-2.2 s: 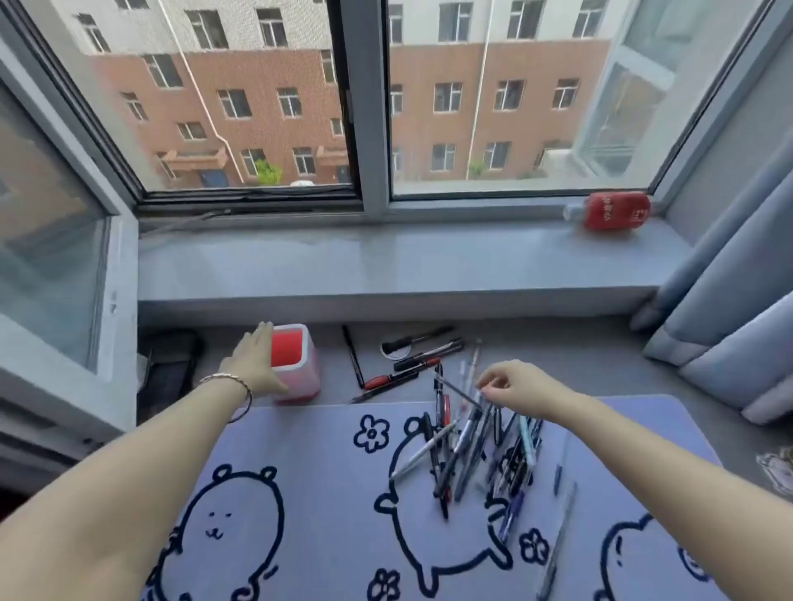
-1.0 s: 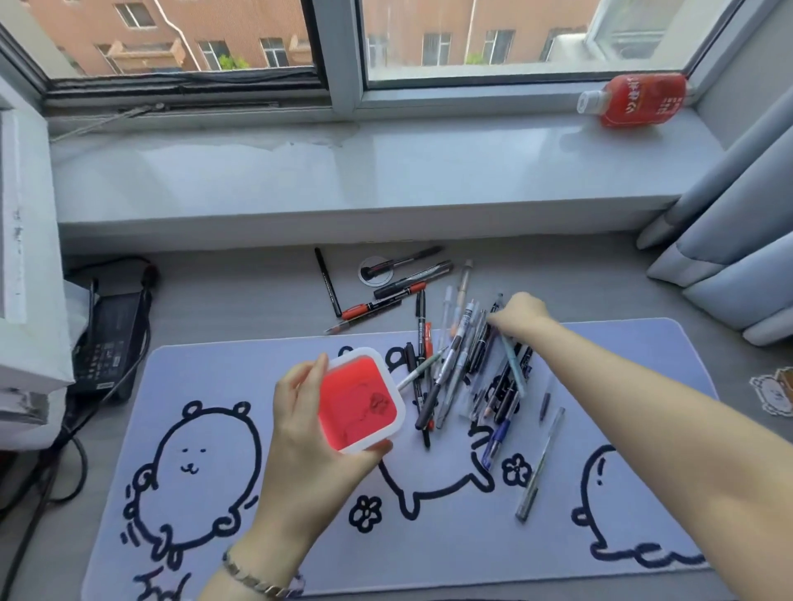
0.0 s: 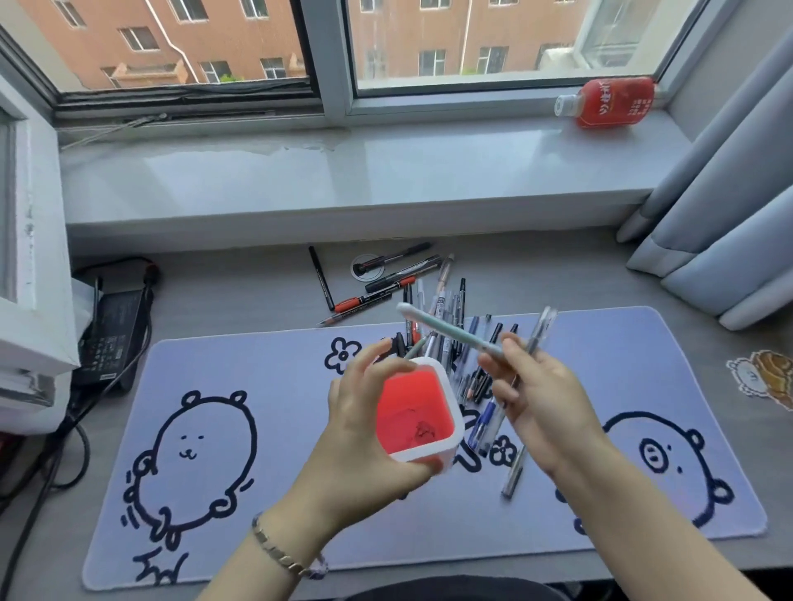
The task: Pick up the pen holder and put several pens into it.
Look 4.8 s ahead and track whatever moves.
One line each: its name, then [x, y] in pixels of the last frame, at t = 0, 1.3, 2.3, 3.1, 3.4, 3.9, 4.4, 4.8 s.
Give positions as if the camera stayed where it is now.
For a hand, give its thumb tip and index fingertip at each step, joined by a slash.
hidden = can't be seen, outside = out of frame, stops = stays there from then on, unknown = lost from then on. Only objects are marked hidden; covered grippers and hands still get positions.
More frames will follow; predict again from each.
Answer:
white pen holder with red interior: [416, 414] [411, 400] [392, 427] [399, 433] [386, 420] [410, 388] [520, 366] [532, 368]
pale blue and gray pen bunch: [489, 347] [431, 387] [399, 403] [406, 410] [387, 401] hidden hidden hidden
clear gray pen: [515, 468] [515, 468] [568, 338] [570, 352] [560, 321] [419, 357] hidden hidden
clear pen with dark grip: [517, 347] [517, 347] [517, 347] [517, 347] [552, 347] [411, 362] hidden hidden
left hand: [449, 476]/[431, 366] [435, 442]/[386, 336] [420, 470]/[373, 359] [429, 483]/[380, 369] [412, 462]/[365, 359] [449, 423]/[380, 326] [454, 350]/[418, 305] [411, 372]/[404, 375]
right hand: [500, 340]/[496, 338] [504, 358]/[515, 336] [555, 327]/[559, 355] [540, 333]/[556, 349] [542, 321]/[538, 323] [441, 372]/[453, 312] [491, 414]/[530, 330] [507, 404]/[547, 328]

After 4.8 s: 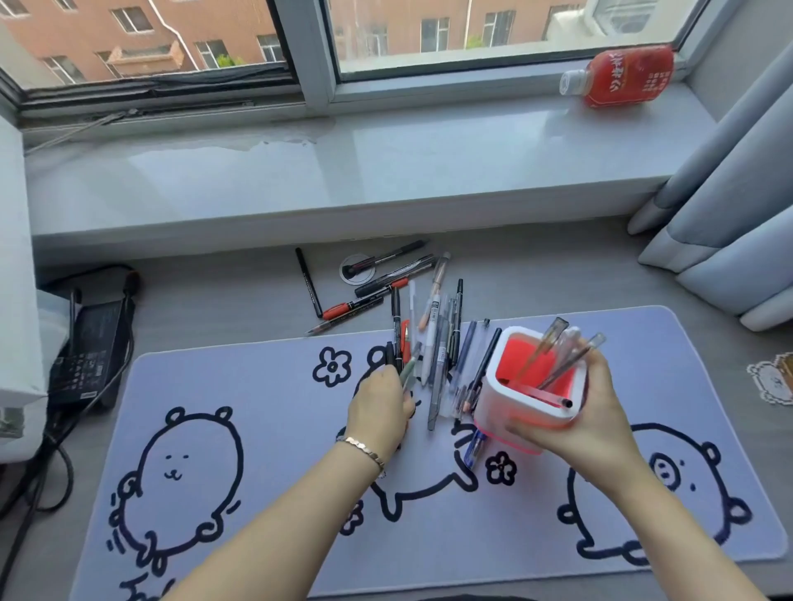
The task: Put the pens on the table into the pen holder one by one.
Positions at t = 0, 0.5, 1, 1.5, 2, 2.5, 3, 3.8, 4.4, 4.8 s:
white pen holder with red interior: [530, 390] [469, 418] [454, 441] [475, 431] [509, 398] [503, 362] [491, 362] [491, 390] [482, 354] [490, 378]
green and white pen bunch: [408, 374] [348, 377] [410, 382] [427, 429] [487, 379] [482, 341] [467, 342] hidden hidden hidden
pair of black pens: [395, 328] [395, 328] [395, 328] [395, 328] [395, 328] [367, 308] [357, 278] [404, 304] [453, 332] [464, 362]
left hand: [403, 385]/[395, 389] [366, 376]/[373, 388] [443, 374]/[437, 387] [410, 425]/[415, 428] [378, 361]/[368, 343] [369, 321]/[359, 319] [368, 286]/[366, 291] [477, 361]/[480, 319] [344, 318]/[338, 305] [339, 317]/[350, 318]
right hand: [502, 433]/[547, 349] [447, 471]/[482, 361] [424, 509]/[463, 369] [449, 496]/[486, 364] [480, 447]/[533, 346] [474, 412]/[524, 310] [463, 409]/[510, 309] [438, 454]/[487, 336] [454, 404]/[497, 309] [460, 430]/[503, 331]

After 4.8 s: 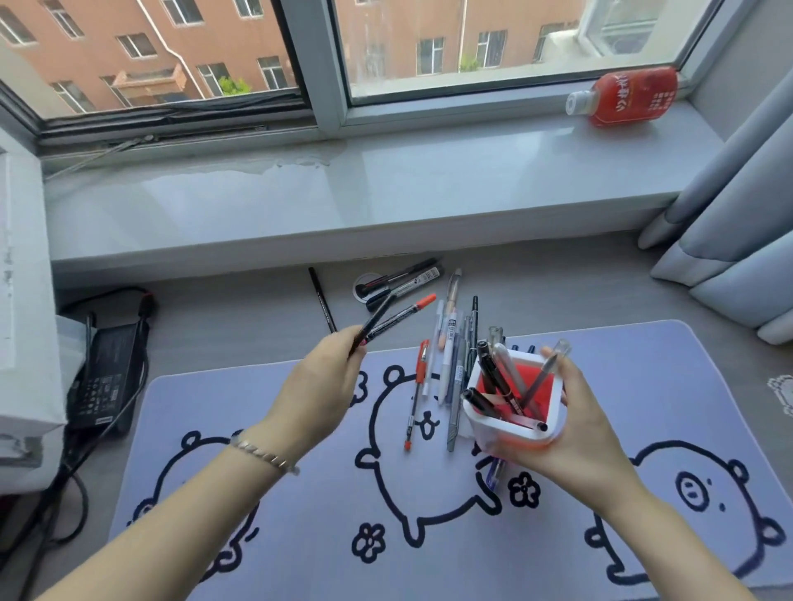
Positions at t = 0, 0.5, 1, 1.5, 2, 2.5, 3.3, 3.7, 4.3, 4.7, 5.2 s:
white pen holder with red interior: [514, 399] [486, 434] [473, 442] [501, 427] [504, 349] [514, 377] [500, 448] [502, 435] [480, 364] [488, 391] [475, 464]
red and black pen bunch: [382, 322] [455, 431] [435, 414] [469, 363] [490, 329] [497, 350] [502, 409] [489, 377] [473, 338] [481, 364] hidden
black marker and pen bunch: [401, 283] [401, 283] [401, 283] [401, 283] [410, 279] [386, 314] [465, 435] [459, 395] [454, 357] [463, 383] hidden
thin black pen: [322, 300] [322, 300] [322, 300] [322, 300] [322, 300] [322, 300] [322, 300] [322, 300] [324, 294] [339, 329] [416, 430]
left hand: [361, 339]/[371, 340] [453, 415]/[417, 425] [446, 406]/[447, 385] [509, 390]/[510, 310] [389, 299]/[381, 274] [369, 338]/[366, 339] [451, 403]/[462, 365] [482, 413]/[491, 353] [336, 314]/[321, 315] [367, 343]/[357, 328] [449, 442]/[404, 353]
right hand: [486, 453]/[526, 350] [478, 491]/[495, 375] [455, 504]/[482, 379] [447, 469]/[476, 362] [479, 394]/[517, 307] [486, 426]/[527, 326] [472, 508]/[498, 391] [447, 494]/[481, 378] [453, 408]/[487, 317] [464, 441]/[498, 345] [447, 514]/[484, 413]

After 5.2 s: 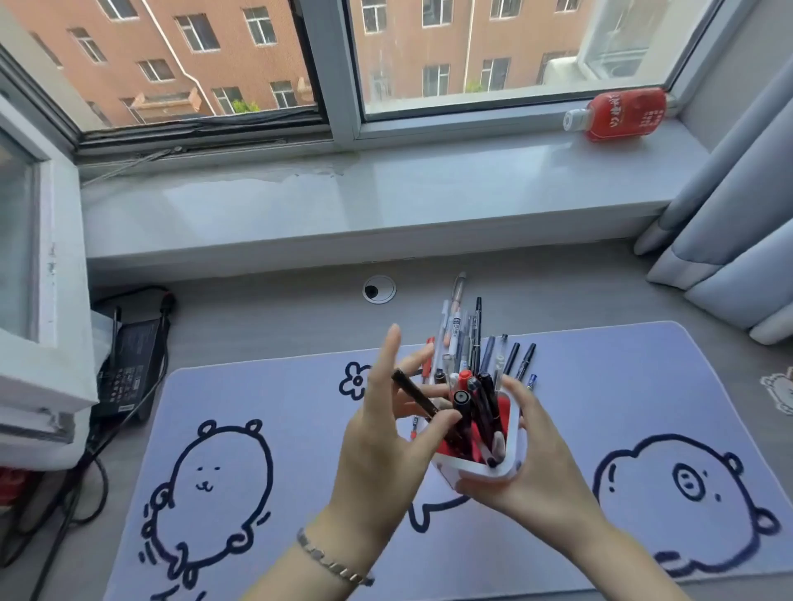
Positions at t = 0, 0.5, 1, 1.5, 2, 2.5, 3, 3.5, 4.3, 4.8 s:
white pen holder with red interior: [478, 436] [460, 451] [398, 447] [396, 449] [438, 453] [448, 450] [400, 430] [405, 444] [433, 470] [423, 454]
thin black pen: [424, 403] [437, 450] hidden hidden hidden hidden hidden hidden hidden hidden
blue and black pen bunch: [524, 367] [524, 367] [524, 367] [548, 413] [525, 432] [485, 430] [458, 429] [474, 458] [508, 575] [450, 523]
black and clear pen bunch: [509, 361] [509, 361] [509, 361] [509, 361] [509, 361] [509, 361] [509, 361] [578, 409] [541, 561] [437, 527]
left hand: [454, 413]/[414, 325] [472, 515]/[430, 362] [428, 480]/[362, 376] [432, 487]/[365, 385] [477, 497]/[409, 382] [497, 496]/[427, 382] [439, 453]/[369, 361] [451, 471]/[372, 372] [470, 507]/[412, 395] [467, 486]/[406, 377]
right hand: [452, 486]/[486, 387] [452, 511]/[467, 384] [551, 402]/[503, 381] [544, 435]/[545, 423] [451, 408]/[447, 385] [492, 393]/[469, 350] [531, 388]/[502, 382] [578, 447]/[543, 433] [488, 403]/[474, 415] [442, 453]/[434, 406]

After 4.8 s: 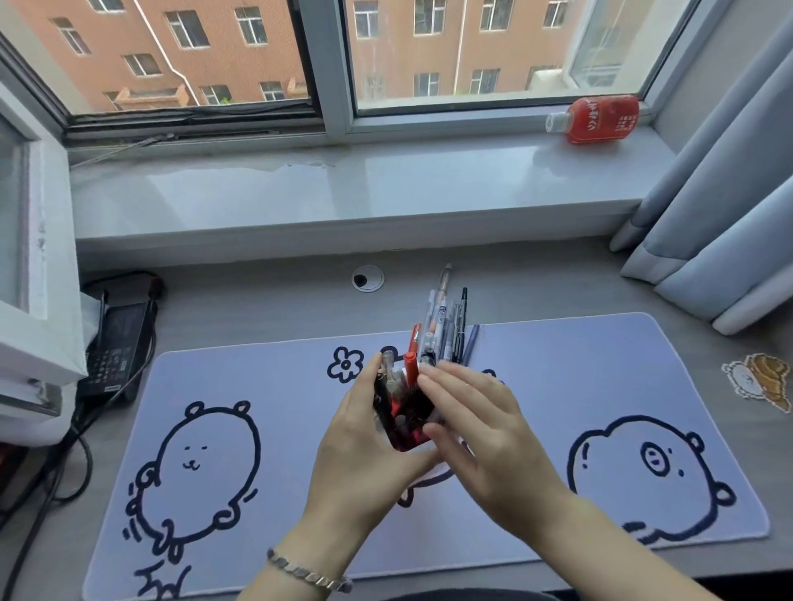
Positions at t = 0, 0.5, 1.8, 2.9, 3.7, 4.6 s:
white pen holder with red interior: [409, 419] [376, 428] [381, 426] [392, 433] [371, 439] [400, 443]
blue and black pen bunch: [437, 421] [417, 411] [424, 419] hidden [409, 435] [440, 440]
black and clear pen bunch: [416, 393] [360, 383] [399, 379] hidden hidden hidden
black and purple pen bunch: [466, 330] [466, 330] [518, 375] [395, 398] hidden hidden
gray and clear pen bunch: [449, 355] [449, 355] [449, 355] [449, 355] [482, 381] [514, 372]
left hand: [449, 447]/[394, 349] [421, 448]/[351, 355] [421, 455]/[361, 355] [434, 463]/[377, 362] [408, 462]/[348, 369] [444, 462]/[378, 367]
right hand: [426, 415]/[420, 373] [464, 328]/[446, 308] [511, 368]/[509, 381] [407, 410]/[388, 365] [496, 385]/[499, 394] [470, 379]/[471, 381]

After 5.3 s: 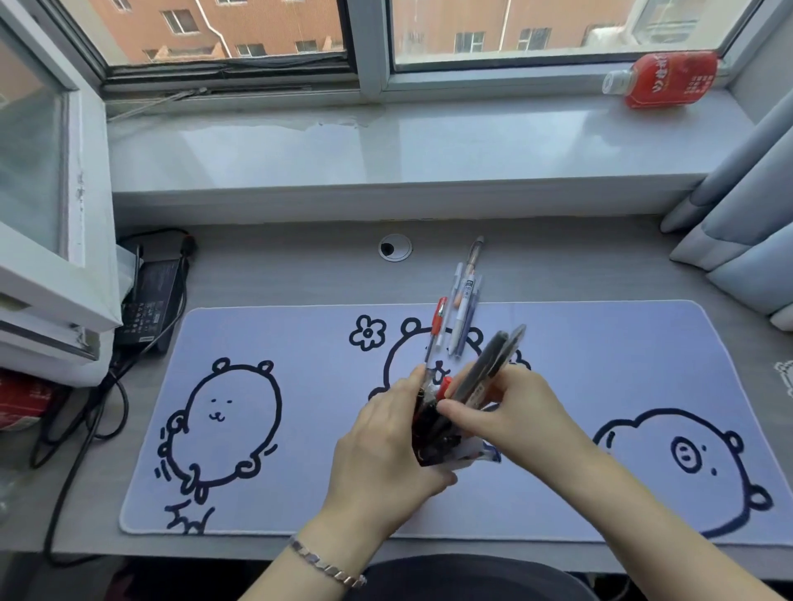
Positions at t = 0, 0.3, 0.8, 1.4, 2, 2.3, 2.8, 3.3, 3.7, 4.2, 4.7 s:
white pen holder with red interior: [441, 436] [445, 429] [441, 417] [410, 401] [395, 384] [400, 386] [432, 401] [441, 401] [428, 386] [420, 379] [376, 361]
blue and black pen bunch: hidden hidden hidden [447, 408] [433, 386] [440, 389] hidden hidden hidden hidden hidden
gray and clear pen bunch: [481, 375] [482, 391] [447, 409] [419, 387] hidden hidden hidden hidden hidden hidden hidden
white and lavender pen bunch: [463, 315] [463, 315] [463, 315] [463, 315] [495, 334] [514, 342] [494, 358] [480, 353] [454, 359] [433, 364] [376, 343]
left hand: [462, 469]/[429, 357] [470, 461]/[427, 350] [472, 449]/[425, 341] [447, 428]/[394, 334] [432, 408]/[373, 317] [438, 411]/[383, 320] [480, 442]/[425, 331] [477, 441]/[429, 331] [475, 426]/[415, 309] [461, 412]/[411, 314] [401, 391]/[347, 304]
right hand: [437, 406]/[442, 405] [459, 367]/[489, 324] [466, 397]/[446, 355] [476, 323]/[463, 315] [486, 340]/[503, 347] [511, 332]/[514, 342] [454, 390]/[475, 405] [466, 351]/[465, 322] [455, 353]/[431, 336] [420, 401]/[426, 324] [436, 302]/[452, 291]

